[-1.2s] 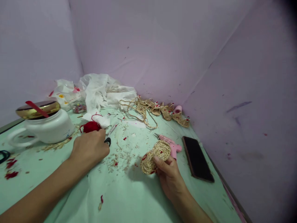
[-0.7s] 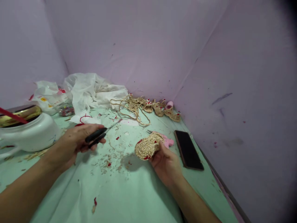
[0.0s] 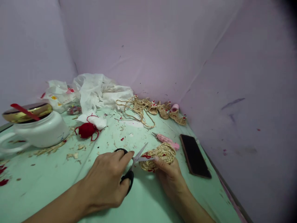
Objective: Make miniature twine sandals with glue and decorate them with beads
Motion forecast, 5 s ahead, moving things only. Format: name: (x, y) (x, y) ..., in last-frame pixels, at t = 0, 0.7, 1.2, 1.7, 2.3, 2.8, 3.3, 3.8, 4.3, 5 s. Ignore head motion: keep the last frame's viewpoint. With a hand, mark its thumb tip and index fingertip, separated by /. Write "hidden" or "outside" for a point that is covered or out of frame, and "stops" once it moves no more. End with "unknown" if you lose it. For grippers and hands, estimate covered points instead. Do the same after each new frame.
miniature woven twine sandal: (157, 157) (154, 160) (153, 164) (152, 164) (152, 164) (152, 162) (151, 158) (144, 160) (152, 152) (148, 155)
black-handled scissors: (134, 161) (132, 163) (132, 164) (132, 164) (133, 165) (126, 148) (121, 142) (121, 146) (133, 163) (131, 166)
left hand: (124, 177)/(133, 157) (118, 178)/(130, 164) (116, 182)/(130, 164) (119, 181)/(132, 157) (119, 183)/(132, 162) (120, 160)/(123, 160) (127, 158)/(126, 147) (129, 155)/(127, 148) (121, 179)/(133, 157) (117, 182)/(126, 170)
right hand: (155, 157)/(155, 147) (150, 160)/(150, 152) (147, 165)/(147, 157) (145, 165)/(147, 162) (145, 166)/(146, 161) (149, 160)/(149, 154) (156, 151)/(152, 149) (148, 165)/(147, 147) (157, 153)/(155, 145) (153, 156)/(152, 145)

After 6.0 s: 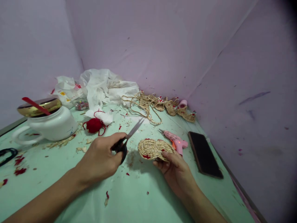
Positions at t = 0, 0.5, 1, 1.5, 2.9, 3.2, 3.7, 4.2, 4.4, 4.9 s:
miniature woven twine sandal: (156, 149) (152, 152) (152, 158) (151, 154) (165, 139) (166, 138) (169, 137) (167, 139) (166, 139) (164, 140)
black-handled scissors: (127, 138) (144, 158) (141, 153) (145, 163) (138, 152) stops
left hand: (122, 151)/(129, 143) (127, 162)/(141, 155) (131, 161)/(141, 153) (130, 163)/(142, 159) (129, 164)/(138, 156) unknown
right hand: (162, 151)/(160, 144) (154, 155)/(150, 148) (153, 156)/(149, 150) (153, 155)/(152, 148) (170, 144)/(169, 140) (170, 143)/(171, 140) (173, 144)/(176, 138) (170, 145)/(173, 137) (170, 145)/(171, 138) (168, 147)/(168, 140)

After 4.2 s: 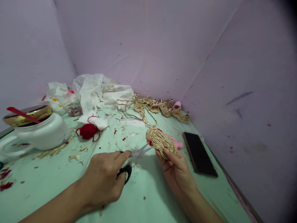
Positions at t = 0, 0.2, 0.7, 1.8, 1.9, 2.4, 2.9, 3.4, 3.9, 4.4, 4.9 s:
miniature woven twine sandal: (161, 142) (160, 142) (158, 143) (159, 143) (158, 144) (153, 148) (143, 161) (142, 161) (142, 177) (134, 175) (133, 177)
black-handled scissors: (133, 157) (133, 154) (132, 156) (131, 149) (130, 149) (135, 158) (134, 150) (126, 143) (131, 146) (115, 137) (110, 139)
left hand: (121, 170)/(131, 155) (120, 166)/(130, 152) (122, 166)/(131, 150) (120, 163)/(129, 145) (120, 163)/(128, 144) (123, 171)/(134, 151) (122, 163)/(132, 148) (135, 158)/(128, 145) (136, 160)/(133, 149) (112, 146)/(112, 144) (124, 169)/(127, 170)
right hand: (164, 148)/(166, 140) (164, 148)/(165, 140) (162, 149)/(162, 143) (161, 150)/(162, 142) (161, 150)/(162, 143) (157, 153)/(158, 147) (151, 159)/(149, 150) (147, 163)/(147, 152) (141, 166)/(141, 164) (145, 166)/(144, 163) (142, 167)/(140, 168)

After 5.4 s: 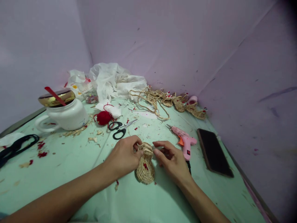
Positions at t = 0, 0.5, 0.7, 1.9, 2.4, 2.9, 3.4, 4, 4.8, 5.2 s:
pink hot glue gun: (185, 139) (185, 139) (185, 139) (188, 143) (182, 143) (180, 153) (178, 156) (177, 163) (172, 164) (173, 164)
left hand: (143, 151)/(142, 148) (145, 146)/(145, 150) (146, 146)/(147, 149) (142, 147)/(143, 147) (143, 146)/(142, 148) (149, 151)/(146, 148) (147, 151)/(144, 146) (143, 147)/(142, 146) stops
right hand: (153, 150)/(152, 146) (152, 151)/(149, 149) (152, 151)/(149, 149) (187, 148)/(191, 153) (181, 152)/(179, 147) (181, 164)/(176, 155) (179, 168)/(175, 149) (180, 173)/(177, 155) (181, 172)/(173, 157) (182, 172)/(174, 157)

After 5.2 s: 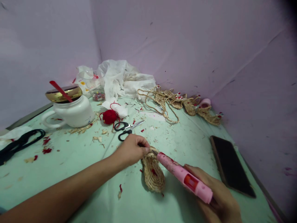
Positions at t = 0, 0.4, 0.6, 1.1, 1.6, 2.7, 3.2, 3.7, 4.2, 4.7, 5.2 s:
miniature woven twine sandal: (153, 170) (153, 170) (153, 170) (153, 170) (153, 170) (154, 169) (154, 169) (154, 170) (153, 169) (157, 153) (160, 153)
pink hot glue gun: (186, 178) (185, 177) (185, 177) (199, 161) (199, 148) stops
left hand: (149, 151)/(149, 152) (150, 152)/(149, 153) (150, 151)/(149, 151) (149, 152)/(149, 152) (150, 152)/(149, 152) (152, 156)/(149, 153) (154, 155)/(150, 152) (150, 154)/(148, 151) (146, 153)/(143, 153) (154, 156)/(148, 151) (152, 152)/(148, 149)
right hand: (196, 188)/(188, 170) (194, 187)/(186, 169) (195, 187)/(188, 169) (196, 175)/(196, 164) (203, 150)/(206, 157) (158, 155)/(155, 152) (161, 153)/(156, 150) (161, 156)/(157, 152) (166, 156)/(164, 156) (163, 163)/(164, 159) (176, 153)/(168, 153)

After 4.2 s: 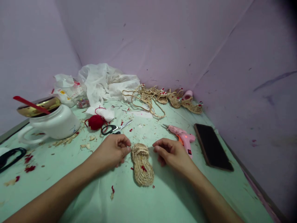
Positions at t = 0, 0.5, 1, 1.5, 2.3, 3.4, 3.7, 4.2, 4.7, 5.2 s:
miniature woven twine sandal: (142, 165) (143, 150) (144, 149) (146, 153) (147, 157) (148, 158) (147, 158) stops
left hand: (134, 151)/(131, 152) (140, 153)/(136, 150) (138, 150)/(134, 147) (141, 154)/(136, 149) (143, 144)/(141, 151) (142, 145)/(140, 149) (140, 142)/(140, 148) (139, 142)/(138, 147) (132, 142)/(133, 137) (138, 149)/(139, 153)
right hand: (154, 150)/(152, 151) (150, 158)/(150, 154) (156, 146)/(151, 148) (153, 147)/(149, 146) (153, 144)/(146, 146) (154, 143)/(151, 141) (152, 146)/(151, 143) (152, 146)/(150, 140) (161, 144)/(159, 140) (154, 152)/(151, 155)

